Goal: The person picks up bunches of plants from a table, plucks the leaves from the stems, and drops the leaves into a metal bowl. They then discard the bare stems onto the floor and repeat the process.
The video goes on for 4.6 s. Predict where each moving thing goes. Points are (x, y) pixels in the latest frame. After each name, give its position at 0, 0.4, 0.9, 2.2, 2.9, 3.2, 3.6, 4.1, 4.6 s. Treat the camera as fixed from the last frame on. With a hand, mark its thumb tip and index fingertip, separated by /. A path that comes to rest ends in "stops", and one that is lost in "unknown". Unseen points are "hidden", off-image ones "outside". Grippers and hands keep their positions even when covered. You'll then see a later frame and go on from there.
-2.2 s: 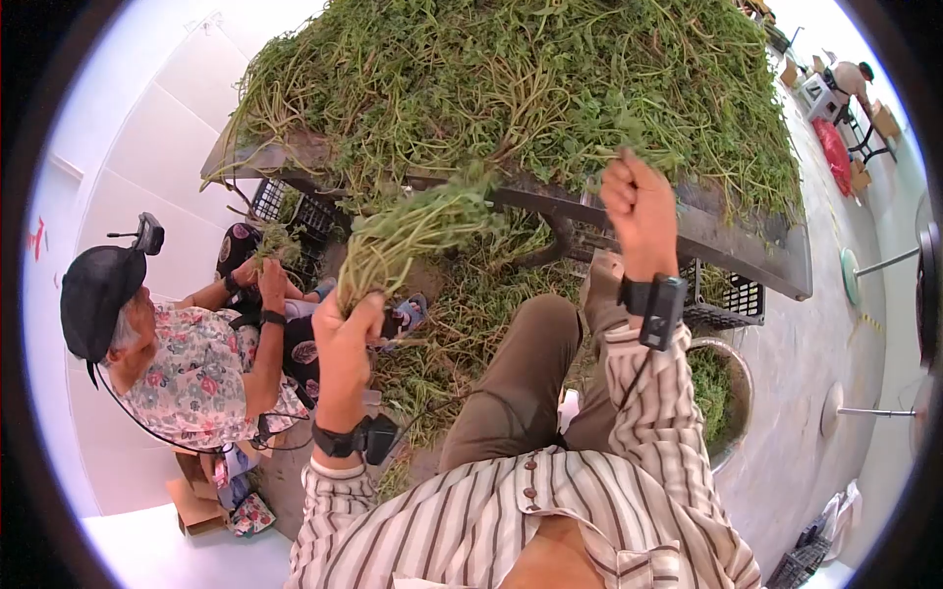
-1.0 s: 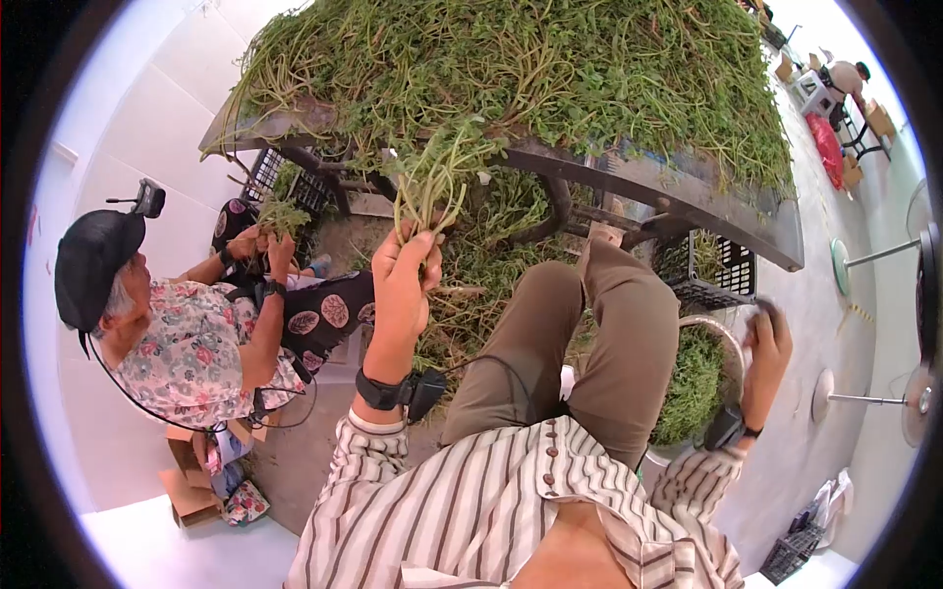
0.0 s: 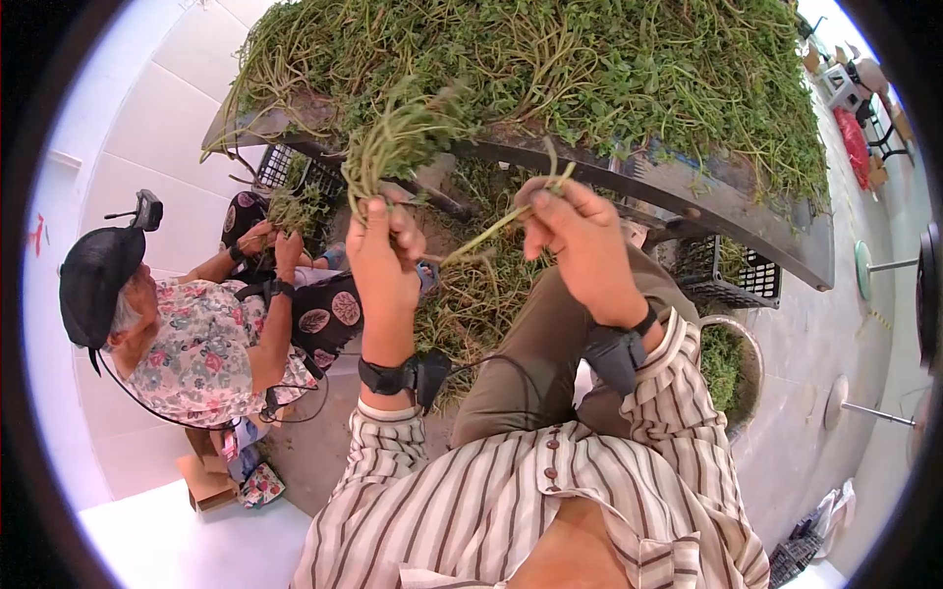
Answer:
bunch of leafy green stems: (390, 150) (365, 153) (453, 168) (473, 154) (472, 153) (470, 160) (476, 150) (445, 156) (469, 161)
bare green stem: (504, 221) (564, 193) hidden hidden hidden hidden hidden hidden hidden
left hand: (375, 201)/(390, 195) (356, 202)/(380, 199) (468, 236)/(473, 230) (482, 216)/(484, 214) (482, 225)/(476, 202) (486, 222)/(476, 204) (473, 225)/(465, 219) (490, 191)/(478, 190) (503, 202)/(485, 192)
right hand: (539, 196)/(520, 201) (633, 140)/(607, 140) (480, 207)/(485, 212) (501, 208)/(513, 208) (512, 206)/(505, 202) (533, 192)/(548, 171) (594, 163)/(577, 167) (551, 191)/(532, 212) (533, 196)/(526, 203)

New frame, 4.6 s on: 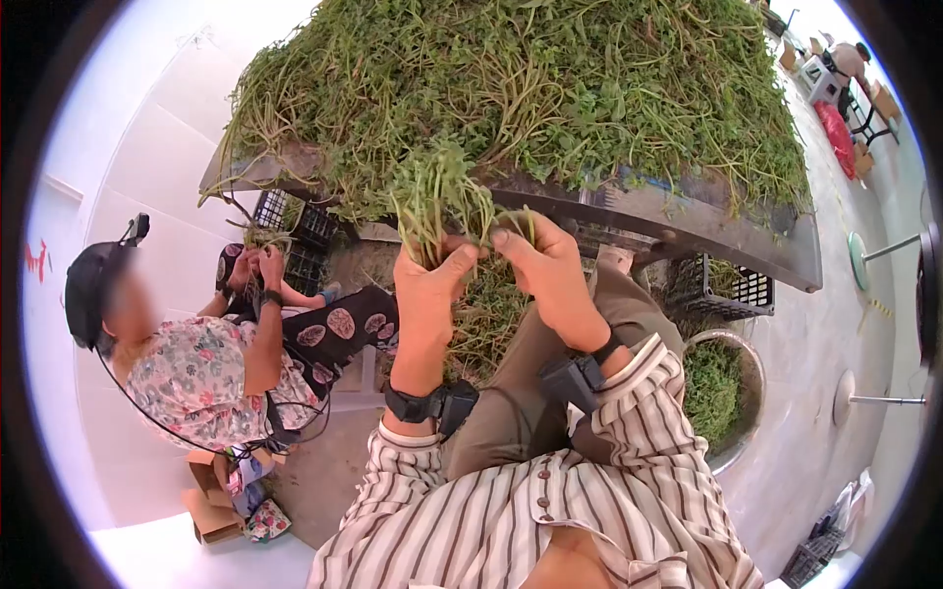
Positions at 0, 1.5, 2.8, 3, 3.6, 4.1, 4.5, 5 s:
bunch of leafy green stems: (439, 206) (437, 227) (433, 235) (449, 230) (460, 226) (424, 202) (346, 218) (478, 199)
left hand: (472, 243)/(456, 234) (484, 302)/(465, 292) (436, 288)/(451, 274) (446, 286)/(463, 266) (457, 269)/(469, 272) (386, 244)/(398, 243) (352, 243)/(364, 242) (474, 251)/(484, 245)
right hand: (500, 235)/(496, 242) (677, 237)/(672, 234) (513, 256)/(511, 236) (503, 269)/(500, 255) (495, 274)/(485, 270) (491, 277)/(484, 273) (549, 241)/(540, 241) (507, 269)/(488, 267)

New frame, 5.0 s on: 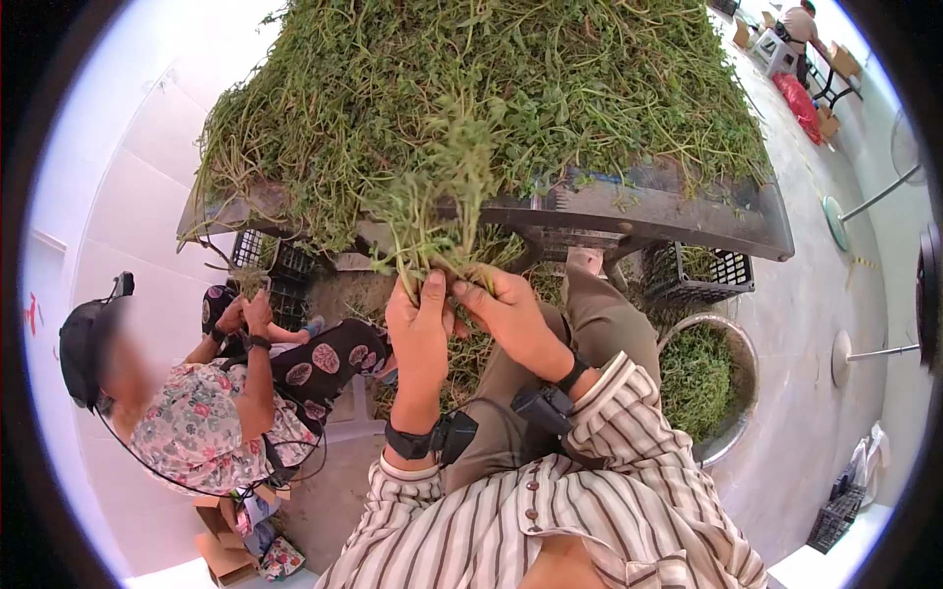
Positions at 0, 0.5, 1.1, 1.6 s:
bunch of leafy green stems: (430, 221) (444, 207) (437, 243) (431, 264)
left hand: (432, 271)/(442, 264) (443, 277)/(454, 271) (443, 285)/(444, 287) (437, 314)/(440, 315)
right hand: (464, 284)/(447, 284) (453, 295)/(447, 306) (450, 286)/(448, 275) (452, 294)/(455, 299)

